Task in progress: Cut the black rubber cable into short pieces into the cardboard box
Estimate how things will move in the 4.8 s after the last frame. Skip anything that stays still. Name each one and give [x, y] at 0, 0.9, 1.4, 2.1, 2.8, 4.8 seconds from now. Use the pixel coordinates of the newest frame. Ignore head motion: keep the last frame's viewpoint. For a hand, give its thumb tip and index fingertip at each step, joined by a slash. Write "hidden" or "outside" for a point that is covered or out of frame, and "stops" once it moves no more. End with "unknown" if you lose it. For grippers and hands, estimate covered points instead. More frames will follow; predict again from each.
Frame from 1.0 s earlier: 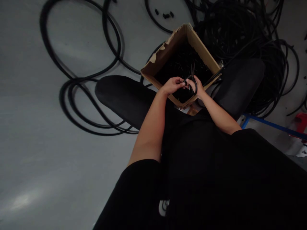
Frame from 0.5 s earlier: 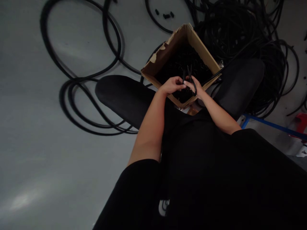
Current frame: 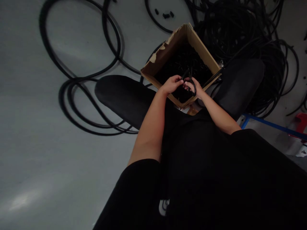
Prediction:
black scissors: [190, 80] [188, 86] [189, 88] [189, 89] hidden hidden
long black rubber cable: [184, 79] [182, 80] [184, 84] [184, 84] [183, 82] [172, 74]
left hand: [188, 82]/[182, 82] [182, 81]/[181, 84] [184, 83]/[181, 86] [185, 85]/[183, 85] [184, 84]/[182, 84] [179, 64]/[174, 74]
right hand: [176, 81]/[181, 80] [180, 87]/[185, 88] [184, 90]/[184, 88] [181, 92]/[185, 89] unknown

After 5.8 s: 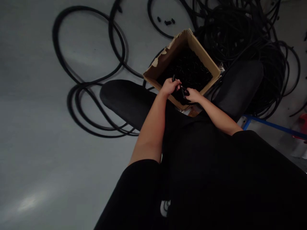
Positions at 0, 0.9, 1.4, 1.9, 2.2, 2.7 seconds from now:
black scissors: [185, 89] [183, 90] [182, 96] [185, 92] [188, 88] [189, 88]
long black rubber cable: [174, 80] [145, 78] [150, 77] [156, 78] [166, 78] [176, 82]
left hand: [184, 79]/[179, 84] [126, 60]/[133, 71] [147, 55]/[144, 67] [150, 53]/[155, 69] [168, 72]/[166, 82] [178, 80]/[178, 83]

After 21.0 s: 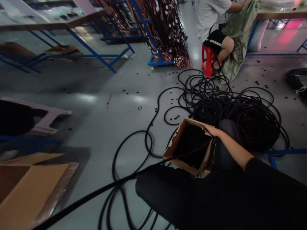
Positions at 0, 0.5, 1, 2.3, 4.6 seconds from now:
black scissors: [206, 131] [202, 133] [201, 140] [197, 151] hidden
long black rubber cable: hidden [111, 176] [186, 156] [192, 153] [191, 152]
right hand: [207, 134]/[202, 131] [203, 137]/[200, 135] [203, 145]/[199, 142] [199, 155]/[199, 155] unknown

